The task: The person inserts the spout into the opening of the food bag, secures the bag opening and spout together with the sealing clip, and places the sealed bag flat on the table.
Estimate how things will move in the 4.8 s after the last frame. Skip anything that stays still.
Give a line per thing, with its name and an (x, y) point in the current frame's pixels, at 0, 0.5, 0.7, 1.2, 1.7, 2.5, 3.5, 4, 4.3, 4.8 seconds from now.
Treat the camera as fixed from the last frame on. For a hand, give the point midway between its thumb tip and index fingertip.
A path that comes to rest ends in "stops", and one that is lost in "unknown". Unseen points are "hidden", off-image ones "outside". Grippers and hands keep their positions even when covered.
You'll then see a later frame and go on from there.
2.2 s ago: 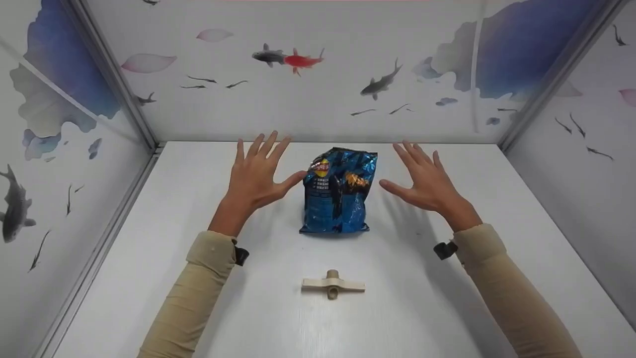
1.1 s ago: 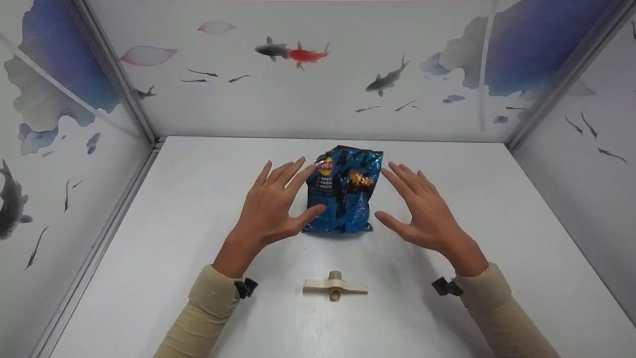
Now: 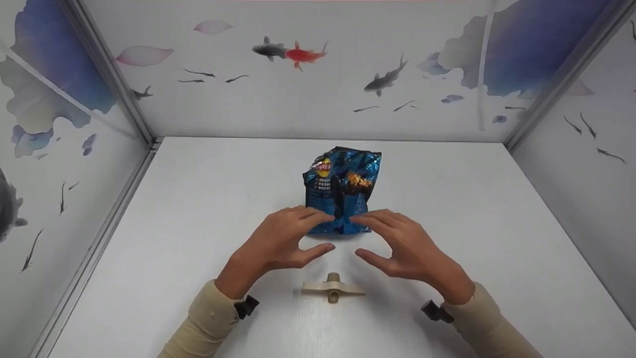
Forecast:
cream sealing clip: (333, 287) (333, 287) (333, 287) (333, 287) (331, 280) (336, 259) (335, 242) stops
beige capped spout: (333, 278) (333, 278) (333, 278) (333, 278) (331, 271) (327, 251) (327, 236) stops
left hand: (338, 235) (335, 261) (332, 266) (331, 270) (336, 267) (336, 255) (337, 242) stops
right hand: (358, 238) (359, 265) (358, 275) (359, 291) (357, 281) (354, 257) (357, 245) stops

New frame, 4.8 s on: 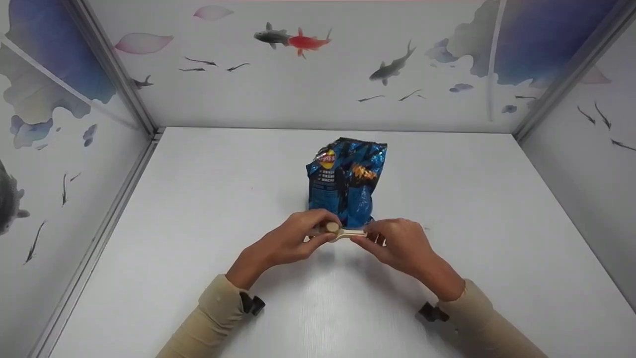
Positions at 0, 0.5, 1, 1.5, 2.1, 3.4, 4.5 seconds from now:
cream sealing clip: (340, 235) (341, 236) (332, 239) (333, 240) (332, 249) (331, 259) (332, 259)
beige capped spout: (332, 228) (333, 229) (327, 226) (329, 228) (332, 233) (327, 221) (319, 202)
left hand: (342, 235) (342, 236) (338, 232) (338, 233) (341, 238) (338, 226) (328, 203)
right hand: (362, 241) (363, 244) (357, 261) (355, 257) (354, 264) (357, 275) (356, 241)

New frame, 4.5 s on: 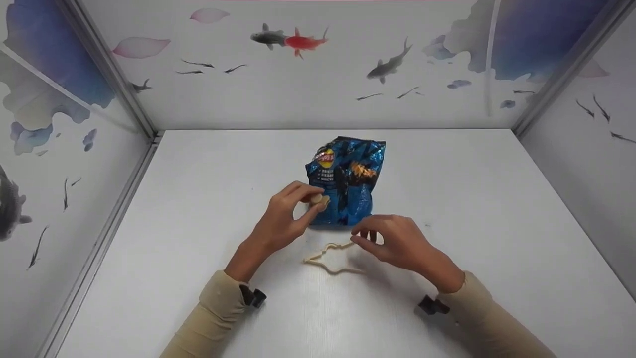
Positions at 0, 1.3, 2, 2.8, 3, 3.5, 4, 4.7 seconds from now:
blue chip bag: (343, 182) (343, 182) (343, 182) (343, 189) (343, 189) (341, 193) stops
beige capped spout: (319, 201) (312, 160) (310, 155) (317, 160) (319, 162) (322, 164) (329, 170) (329, 170)
left hand: (328, 202) (317, 157) (315, 151) (322, 157) (326, 160) (329, 163) (336, 169) (335, 169)
right hand: (356, 239) (369, 162) (371, 146) (375, 148) (375, 149) (349, 162) (345, 172) (345, 171)

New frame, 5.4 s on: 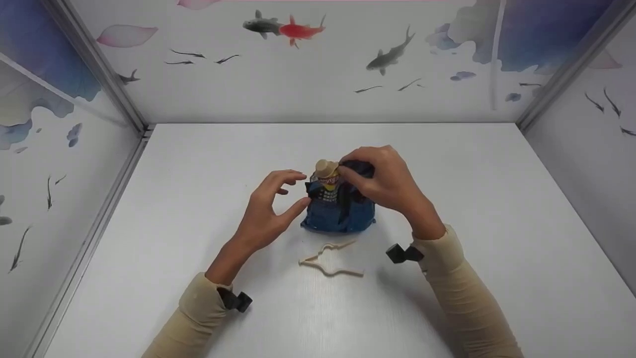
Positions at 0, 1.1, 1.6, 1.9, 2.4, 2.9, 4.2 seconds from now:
cream sealing clip: (329, 260) (328, 258) (325, 257) (320, 256) (298, 247) (280, 228) (284, 205)
left hand: (312, 190) (312, 257) (307, 252) (302, 251) (279, 249) (262, 236) (264, 217)

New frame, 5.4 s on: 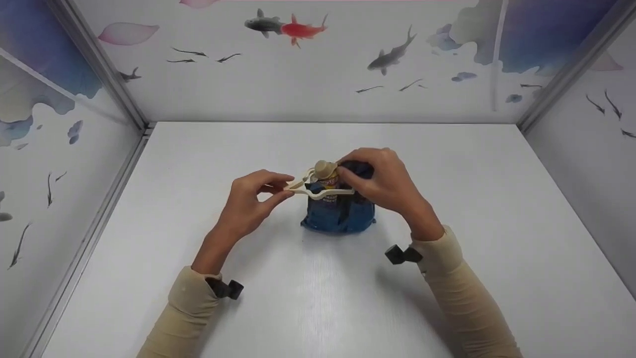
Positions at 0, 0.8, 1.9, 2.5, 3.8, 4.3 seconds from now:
cream sealing clip: (317, 187) (324, 184) (328, 181) (330, 179) stops
left hand: (297, 188) (309, 183) (311, 181) (329, 169) (333, 175) (333, 175)

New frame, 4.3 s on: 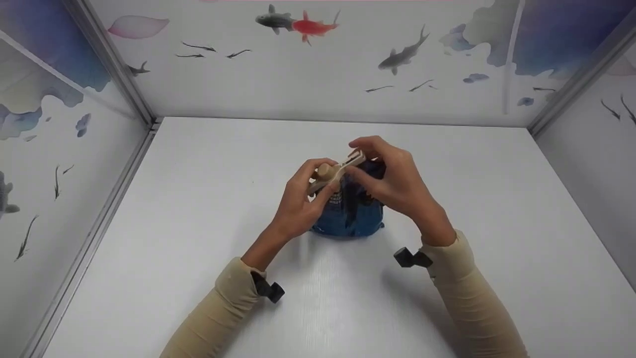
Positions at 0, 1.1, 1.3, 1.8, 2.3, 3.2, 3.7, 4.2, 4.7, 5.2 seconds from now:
left hand: (343, 175) (343, 179) (344, 180) (345, 182) (345, 182) (343, 178) (342, 178) (341, 177) (336, 184) (335, 185)
right hand: (354, 159) (358, 165) (358, 167) (360, 168) (359, 166) (357, 164) (370, 171) (383, 174) (384, 194) (384, 201)

